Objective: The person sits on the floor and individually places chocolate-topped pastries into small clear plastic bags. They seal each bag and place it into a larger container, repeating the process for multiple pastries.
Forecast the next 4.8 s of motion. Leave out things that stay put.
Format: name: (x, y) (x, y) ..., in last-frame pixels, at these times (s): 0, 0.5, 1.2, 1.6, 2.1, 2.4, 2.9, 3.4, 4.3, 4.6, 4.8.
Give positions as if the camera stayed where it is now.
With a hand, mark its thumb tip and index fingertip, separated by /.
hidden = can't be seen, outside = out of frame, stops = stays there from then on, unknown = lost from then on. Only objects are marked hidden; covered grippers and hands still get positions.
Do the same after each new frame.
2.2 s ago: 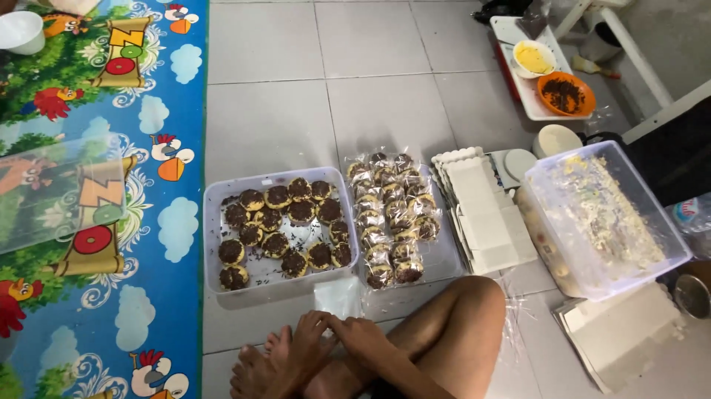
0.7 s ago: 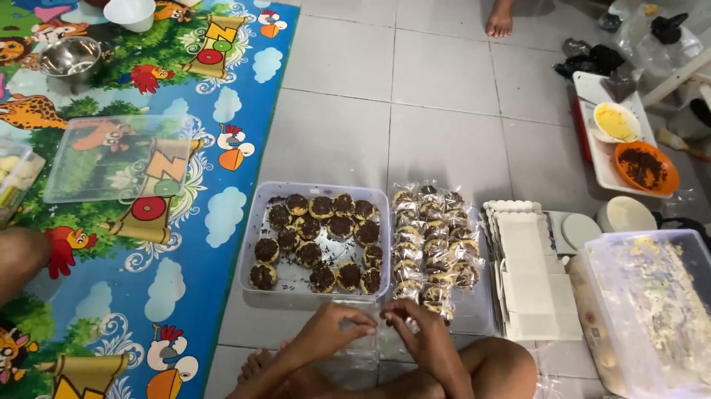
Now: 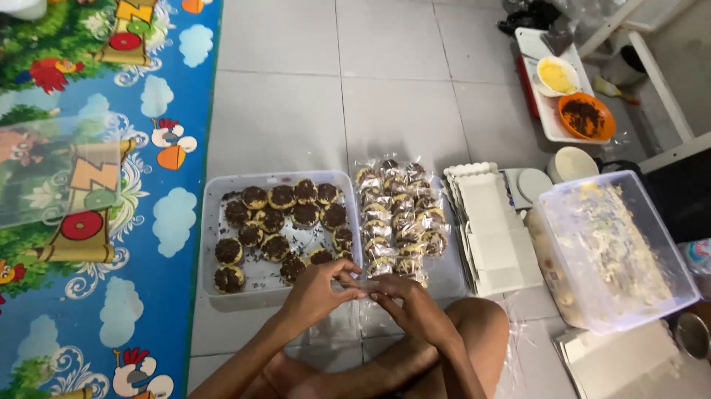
small clear plastic bag: (362, 293) (365, 289) (340, 310) (332, 307) (324, 317) (324, 310) (316, 267) (303, 259) (302, 291) (305, 290) (285, 279)
left hand: (365, 296)/(361, 274) (362, 287)/(364, 272) (343, 286)/(345, 280) (337, 295)/(336, 295) (321, 300)/(338, 299) (317, 299)/(324, 295) (278, 272)/(297, 236) (278, 237)/(291, 216) (282, 263)/(286, 252) (313, 273)/(309, 255) (281, 264)/(279, 252)
right hand: (372, 297)/(358, 287) (376, 276)/(375, 268) (356, 315)/(341, 302) (338, 328)/(325, 314) (330, 338)/(320, 305) (336, 324)/(321, 307) (311, 310)/(321, 299) (286, 305)/(283, 260) (289, 328)/(285, 291) (301, 323)/(294, 292) (295, 323)/(287, 294)

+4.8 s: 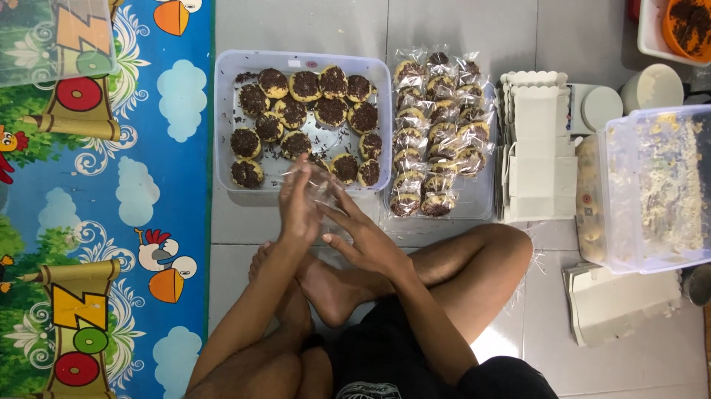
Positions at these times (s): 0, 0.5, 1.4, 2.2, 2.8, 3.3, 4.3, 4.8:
small clear plastic bag: (311, 188) (254, 189) (249, 190) (266, 199) (262, 198) (267, 194) (281, 202) (286, 200)
round chocolate-topped pastry: (304, 85) (304, 85) (304, 85) (304, 85) (304, 85) (302, 87) (337, 110) (341, 108)
round chocolate-topped pastry: (333, 81) (333, 81) (331, 82) (327, 140) stops
left hand: (306, 170)/(303, 157) (234, 157)/(239, 146) (230, 167)/(232, 157) (244, 172)/(249, 160) (239, 169)/(242, 161) (244, 168)/(248, 161) (259, 174)/(263, 166) (265, 174)/(268, 165)
right hand: (322, 235)/(314, 205) (335, 143)/(337, 122) (326, 102)/(343, 74) (324, 158)/(335, 133) (303, 106)/(320, 81) (291, 103)/(323, 75) (350, 134)/(338, 91) (359, 108)/(345, 84)

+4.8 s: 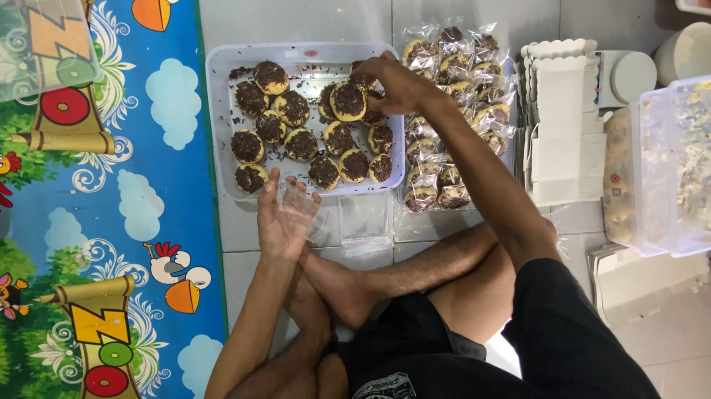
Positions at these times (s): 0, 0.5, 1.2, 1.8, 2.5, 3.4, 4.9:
small clear plastic bag: (298, 211) (300, 210) (297, 213) (294, 213) (297, 211) (293, 208) (296, 141)
round chocolate-topped pastry: (348, 102) (348, 102) (346, 100) (344, 98) (345, 94) (344, 95) (373, 153)
left hand: (273, 186)/(275, 174) (276, 186)/(278, 173) (272, 187)/(273, 174) (270, 187)/(273, 174) (275, 188)/(277, 173) (267, 187)/(275, 168) (255, 119)/(284, 95)
right hand: (369, 101)/(352, 75) (368, 124)/(361, 93) (332, 121)/(366, 74) (335, 117)/(361, 64) (337, 120)/(370, 67) (334, 113)/(362, 66) (366, 174)/(391, 134)

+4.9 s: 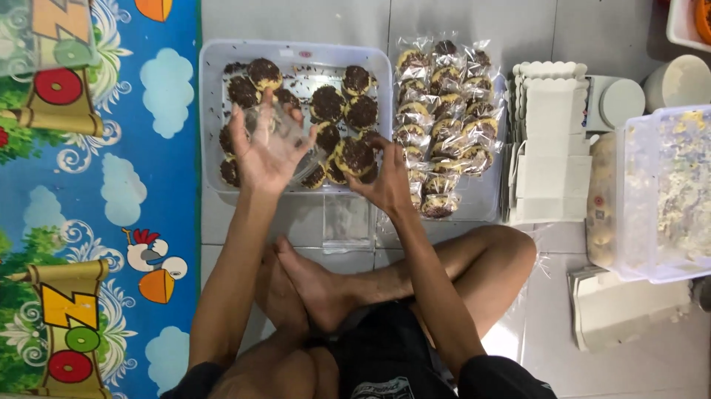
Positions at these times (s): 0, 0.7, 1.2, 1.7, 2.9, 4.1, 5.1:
small clear plastic bag: (278, 137) (269, 142) (274, 134) (275, 145) (285, 146) (242, 144) (267, 139)
round chocolate-topped pastry: (355, 156) (340, 103) (329, 110) (329, 110) (329, 110) (338, 103) (308, 188)
left hand: (236, 112)/(269, 92) (225, 119)/(260, 100) (226, 114)/(263, 96) (234, 128)/(262, 99) (254, 169)/(252, 81) (186, 132)/(223, 103) (213, 122)/(247, 95)
right hand: (348, 177)/(374, 139) (330, 126)/(354, 86) (347, 150)/(338, 135) (303, 183)/(282, 177) (323, 176)/(310, 158) (336, 128)/(357, 86) (312, 216)/(355, 186)

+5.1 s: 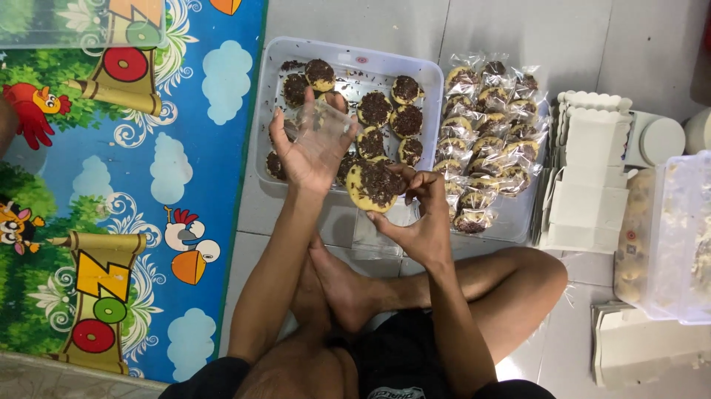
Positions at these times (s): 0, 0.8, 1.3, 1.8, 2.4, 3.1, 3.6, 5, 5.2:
small clear plastic bag: (323, 135) (344, 137) (348, 134) (352, 143) (360, 157) (375, 156) (369, 157) (312, 155) (316, 159)
round chocolate-topped pastry: (372, 184) (385, 180) (392, 173) (381, 173) (367, 169) (370, 160) (361, 154) (315, 154) (317, 157)
left hand: (279, 113)/(310, 92) (298, 110)/(330, 82) (302, 116)/(328, 90) (318, 119)/(330, 83) (328, 129)/(332, 91) (348, 134)/(363, 100) (340, 140)/(350, 102) (301, 158)/(306, 107) (302, 160)/(307, 109)
right hand: (366, 213)/(412, 188) (375, 210)/(422, 191) (385, 200)/(430, 193) (378, 199)/(419, 194) (365, 197)/(402, 187) (371, 191)/(407, 182) (383, 196)/(412, 179) (407, 212)/(424, 172) (375, 211)/(398, 172)

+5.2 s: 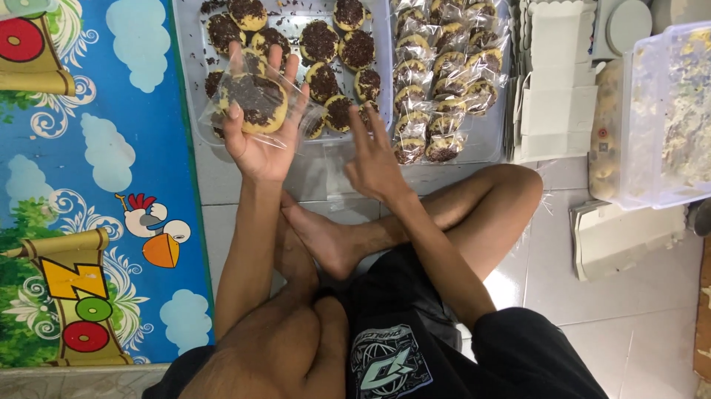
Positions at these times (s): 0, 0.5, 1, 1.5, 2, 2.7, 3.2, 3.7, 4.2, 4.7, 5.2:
small clear plastic bag: (257, 106) (265, 112) (277, 114) (301, 118) (306, 119) (364, 118) (392, 130) (388, 137) (382, 128) (386, 122) (385, 118)
round chocolate-topped pastry: (256, 103) (262, 109) (273, 111) (294, 120) (295, 119) (359, 131) (393, 140) (386, 145) (381, 134) (386, 129) (382, 123)
left hand: (237, 108)/(234, 49) (242, 116)/(237, 53) (254, 118)/(251, 59) (287, 122)/(271, 61) (285, 124)/(253, 53) (326, 111)/(344, 83) (376, 127)/(377, 97) (360, 119)/(361, 117) (352, 107)/(351, 106) (350, 102)/(353, 99) (348, 100)/(360, 95)
right hand: (340, 156)/(354, 107) (330, 187)/(323, 149) (390, 190)/(377, 131) (341, 193)/(341, 166) (357, 149)/(358, 148) (420, 107)/(421, 108) (419, 107)/(425, 109) (413, 127)/(411, 122) (423, 123)/(414, 122) (426, 128)/(418, 130) (432, 124)/(423, 120)

